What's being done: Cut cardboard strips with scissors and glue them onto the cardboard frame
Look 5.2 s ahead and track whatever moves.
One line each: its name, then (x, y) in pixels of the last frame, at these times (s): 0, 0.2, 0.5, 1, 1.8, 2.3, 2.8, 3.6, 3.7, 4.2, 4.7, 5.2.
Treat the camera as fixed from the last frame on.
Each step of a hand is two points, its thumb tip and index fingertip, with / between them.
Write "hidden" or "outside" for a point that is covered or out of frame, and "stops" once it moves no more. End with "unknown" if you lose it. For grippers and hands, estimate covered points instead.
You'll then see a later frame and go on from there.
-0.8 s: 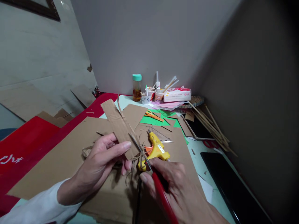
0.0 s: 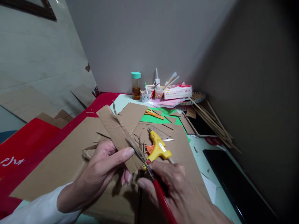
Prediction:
red-handled scissors: (153, 178) (151, 177) (153, 180) (155, 180) (155, 183) (154, 182) (152, 178) (157, 184) (157, 186) (161, 202) (158, 201) (157, 200)
wide brown cardboard strip: (120, 138) (117, 136) (120, 142) (121, 143) (126, 148) (128, 151) (129, 152) (130, 154) (130, 154) (130, 162) (129, 164) (128, 168)
left hand: (136, 149)/(128, 161) (135, 151)/(133, 164) (139, 157)/(139, 176) (134, 152)/(135, 169) (138, 155)/(135, 172) (140, 160)/(137, 180) (142, 162)/(137, 184) (142, 167)/(144, 181) (143, 169)/(145, 181) (138, 173)/(145, 186) (139, 179)/(146, 189) (130, 162)/(134, 163)
right hand: (141, 180)/(149, 191) (134, 184)/(144, 184) (130, 193)/(142, 186) (138, 184)/(149, 194) (133, 187)/(140, 164) (132, 193)/(137, 164) (131, 186)/(137, 170) (139, 182)/(142, 189) (140, 182)/(144, 190) (132, 199)/(143, 208) (133, 204)/(141, 201) (127, 208)/(148, 198)

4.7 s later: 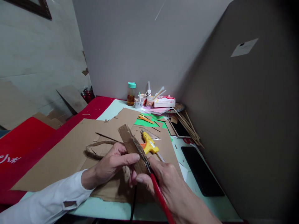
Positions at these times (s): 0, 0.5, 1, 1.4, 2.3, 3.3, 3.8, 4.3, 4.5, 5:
red-handled scissors: (151, 173) (151, 172) (150, 170) (153, 175) (190, 170) (173, 166) (187, 197) outside (170, 203) (154, 167)
wide brown cardboard strip: (133, 150) (134, 151) (136, 151) (138, 155) hidden (129, 147) (128, 165) (136, 166) (137, 156) (134, 139)
left hand: (141, 157)/(144, 165) (135, 146)/(137, 149) (138, 147)/(140, 152) (140, 152)/(143, 152) unknown
right hand: (136, 175)/(139, 176) (132, 176)/(144, 174) (136, 170)/(145, 174) (136, 184)/(146, 171) (177, 169)/(168, 159) (154, 165)/(158, 163) unknown

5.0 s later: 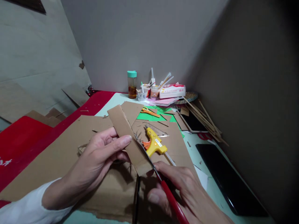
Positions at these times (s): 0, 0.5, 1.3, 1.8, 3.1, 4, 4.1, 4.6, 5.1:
red-handled scissors: (161, 180) (162, 181) (159, 181) (160, 181) (158, 183) (164, 171) (165, 172) (161, 183) (162, 183)
wide brown cardboard strip: (129, 139) (132, 143) (136, 149) (135, 147) (127, 168) (127, 143) (124, 139) (121, 135) (122, 135)
left hand: (136, 138)/(139, 134) (139, 141)/(140, 137) (142, 145)/(140, 150) (140, 144)/(140, 143) (119, 118)/(125, 127) (134, 141)/(132, 147) (130, 137)/(127, 144) (127, 136)/(125, 138) (127, 136)/(129, 136)
right hand: (149, 191)/(152, 190) (150, 183)/(153, 193) (145, 186)/(151, 189) (145, 190)/(160, 194) (142, 193)/(153, 197) (144, 184)/(154, 175) (149, 195)/(149, 175) (145, 205)/(150, 186) (145, 196)/(150, 183)

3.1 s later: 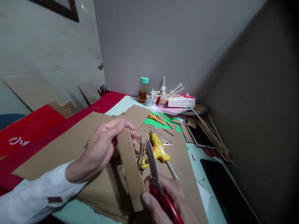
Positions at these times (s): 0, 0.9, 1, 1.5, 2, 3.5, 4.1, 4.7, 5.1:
red-handled scissors: (159, 190) (167, 178) (167, 179) (161, 190) (162, 190) (163, 187) (163, 187) (164, 191) (164, 191)
wide brown cardboard strip: (131, 168) (135, 144) (132, 139) (130, 135) (131, 135) (133, 137) (132, 138) (134, 140) (135, 143)
left hand: (131, 120)/(134, 128) (141, 143)/(138, 149) (138, 139)/(134, 145) (136, 137)/(133, 139) (136, 138)/(137, 138) (139, 137)/(138, 139) (140, 139)/(142, 139) (141, 141)/(144, 140) (144, 145)/(144, 147)
right hand: (142, 196)/(152, 203) (146, 186)/(155, 181) (152, 196)/(151, 180) (143, 208)/(150, 191) (144, 199)/(150, 188) (150, 189)/(153, 185) (148, 191)/(153, 192) (153, 186)/(162, 202) (152, 189)/(161, 203)

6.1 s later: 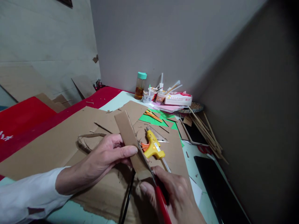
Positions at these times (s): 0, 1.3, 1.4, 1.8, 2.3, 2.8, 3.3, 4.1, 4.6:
red-handled scissors: (156, 185) (169, 181) (169, 179) (169, 178) (172, 177) (166, 184) (162, 175) (148, 170) (149, 171)
wide brown cardboard strip: (132, 146) (134, 146) (134, 147) (134, 157) (124, 175) (134, 148) (127, 130) (116, 117) (119, 120)
left hand: (142, 149)/(143, 149) (140, 146)/(144, 144) (140, 147)/(143, 146) (141, 150)/(143, 137) (140, 161)/(140, 168) (145, 167)/(147, 166) (138, 141)/(141, 139) (128, 127)/(134, 120) (131, 131)/(137, 123)
right hand: (144, 183)/(149, 193) (151, 176)/(156, 187) (151, 177)/(154, 186) (150, 178)/(152, 187) (165, 167)/(164, 157) (155, 178)/(154, 183) (145, 179)/(150, 185) (127, 189)/(134, 164) (123, 187)/(134, 168)

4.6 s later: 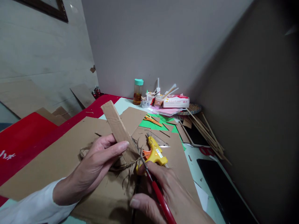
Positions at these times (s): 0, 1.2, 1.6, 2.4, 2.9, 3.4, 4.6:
red-handled scissors: (152, 180) (153, 180) (154, 182) (152, 183) (152, 184) (154, 184) (152, 189)
wide brown cardboard strip: (120, 132) (120, 132) (120, 134) (125, 139) (127, 142) (127, 144) (132, 150)
left hand: (132, 142)/(137, 133) (132, 142)/(136, 135) (133, 145)/(137, 136) (136, 151)/(143, 143) (137, 154)/(144, 149) (138, 156)/(144, 155) (142, 163)/(148, 162)
right hand: (128, 200)/(137, 178) (132, 185)/(146, 190) (140, 178)/(152, 196) (136, 185)/(145, 191) (140, 187)/(142, 187) (138, 188)/(145, 195) (138, 186)/(144, 196)

